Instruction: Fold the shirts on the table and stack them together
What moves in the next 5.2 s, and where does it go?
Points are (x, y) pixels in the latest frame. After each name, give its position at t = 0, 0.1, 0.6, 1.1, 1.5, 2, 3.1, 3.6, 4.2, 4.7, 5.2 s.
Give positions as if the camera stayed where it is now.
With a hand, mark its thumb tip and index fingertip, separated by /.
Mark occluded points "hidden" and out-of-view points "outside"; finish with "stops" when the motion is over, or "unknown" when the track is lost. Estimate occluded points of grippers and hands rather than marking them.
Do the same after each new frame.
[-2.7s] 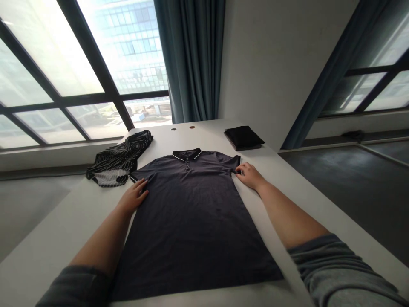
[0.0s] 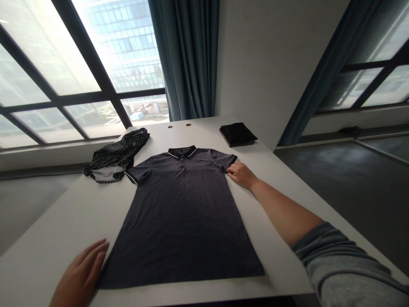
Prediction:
navy polo shirt with white trim: (183, 207) (183, 207) (183, 207) (185, 201) (184, 201) (188, 201) (185, 200) (185, 201) (186, 200) (187, 199) (189, 201)
left hand: (102, 257)/(109, 245) (103, 256)/(109, 245) (104, 256)/(109, 246) (188, 209)/(187, 212) (229, 172)/(223, 169) (222, 166)/(220, 168) (226, 176)/(224, 170) (222, 168)/(215, 161) (228, 173)/(216, 165) (230, 181)/(224, 170) (214, 161)/(213, 156)
right hand: (228, 173)/(227, 174) (228, 173)/(227, 175) (227, 172)/(223, 166) (229, 168)/(224, 165) (229, 168)/(221, 164) (228, 167)/(221, 163) (227, 170)/(225, 166) (226, 170)/(229, 160) (226, 170)/(230, 159) stops

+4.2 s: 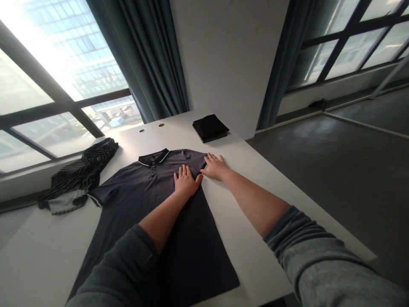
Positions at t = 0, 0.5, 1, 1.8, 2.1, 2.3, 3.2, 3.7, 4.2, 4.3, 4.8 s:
navy polo shirt with white trim: (160, 213) (160, 212) (165, 212) (168, 214) (165, 213) (166, 214) (161, 223) (155, 227) (151, 227) stops
left hand: (200, 174)/(189, 167) (203, 182)/(197, 172) (187, 162)/(186, 156) (185, 154)/(182, 149) (166, 171)/(165, 162) (124, 195)/(122, 186) (103, 219)/(102, 206) (110, 290)/(112, 262) (108, 300)/(110, 269) (101, 279)/(108, 254) (106, 204)/(108, 207)
right hand: (200, 170)/(204, 157) (202, 166)/(205, 156) (202, 167)/(205, 156) (202, 167)/(206, 156) (204, 163)/(207, 154) (207, 162)/(208, 155) (208, 163)/(209, 162) (194, 171)/(194, 169) (184, 215)/(178, 202) (178, 211)/(174, 202) (117, 193)/(113, 198)

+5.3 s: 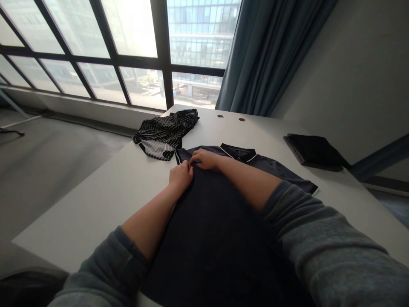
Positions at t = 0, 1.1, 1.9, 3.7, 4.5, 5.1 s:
navy polo shirt with white trim: (220, 215) (221, 215) (221, 214) (225, 214) (229, 214) (230, 214)
left hand: (191, 169)/(189, 170) (187, 167)/(185, 168) (190, 170)/(188, 165) (178, 157)/(171, 151) (179, 149)/(176, 149) (183, 148)/(181, 147)

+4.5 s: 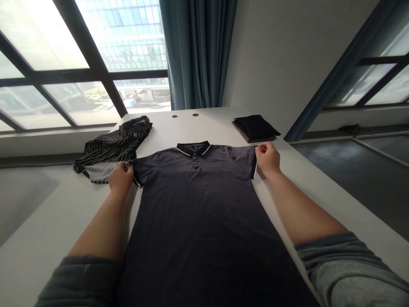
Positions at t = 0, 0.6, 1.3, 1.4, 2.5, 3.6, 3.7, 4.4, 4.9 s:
left hand: (131, 166)/(129, 166) (136, 164)/(133, 164) (141, 170)/(136, 173) (141, 170)/(136, 174) (137, 167)/(136, 170) (165, 174)/(165, 166) (166, 177)/(165, 167) (174, 168)/(167, 161) (173, 156)/(165, 151)
right hand: (257, 149)/(258, 148) (231, 152)/(230, 151) (229, 174)/(228, 160) (231, 176)/(230, 162) (258, 163)/(256, 158) (248, 167)/(245, 162) (245, 169)/(241, 163) (235, 178)/(229, 168) (235, 178)/(229, 168)

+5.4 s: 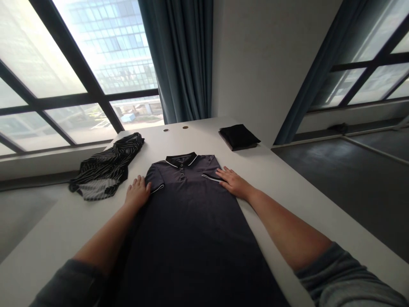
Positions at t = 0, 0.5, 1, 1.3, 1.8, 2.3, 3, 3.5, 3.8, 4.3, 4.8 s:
navy polo shirt with white trim: (187, 222) (186, 226) (185, 228) (186, 229) (185, 234) (186, 236) (184, 234) (176, 234) (176, 231) (174, 237) (196, 236)
left hand: (150, 184)/(144, 177) (143, 204)/(142, 192) (131, 231)/(133, 214) (125, 253)/(129, 233) (109, 299)/(113, 271) (104, 305)/(106, 294) outside outside outside outside outside
right hand: (220, 183)/(214, 173) (222, 184)/(218, 173) (229, 201)/(223, 188) (234, 220)/(222, 206) (251, 261)/(234, 242) (255, 266)/(237, 245) (225, 239)/(218, 233) (147, 193)/(146, 193) (140, 192)/(136, 194) (142, 185)/(141, 187) (171, 177)/(168, 177)

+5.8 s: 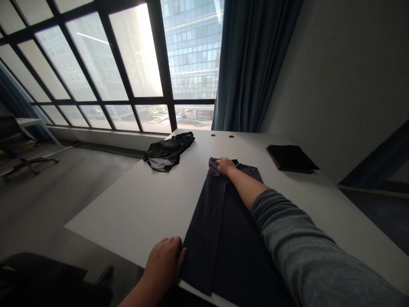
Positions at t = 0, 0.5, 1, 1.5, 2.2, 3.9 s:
navy polo shirt with white trim: (234, 217) (228, 214) (230, 213) (231, 214) (233, 218) (223, 215)
left hand: (182, 247)/(180, 251) (176, 258)/(175, 265) (186, 247)/(187, 243) (203, 270)/(214, 239) (222, 251)/(226, 244) (235, 278)/(235, 278)
right hand: (218, 165)/(216, 164) (213, 160)/(211, 160) (209, 162)/(209, 161) (205, 168)/(206, 162) (254, 168)/(251, 167) unknown

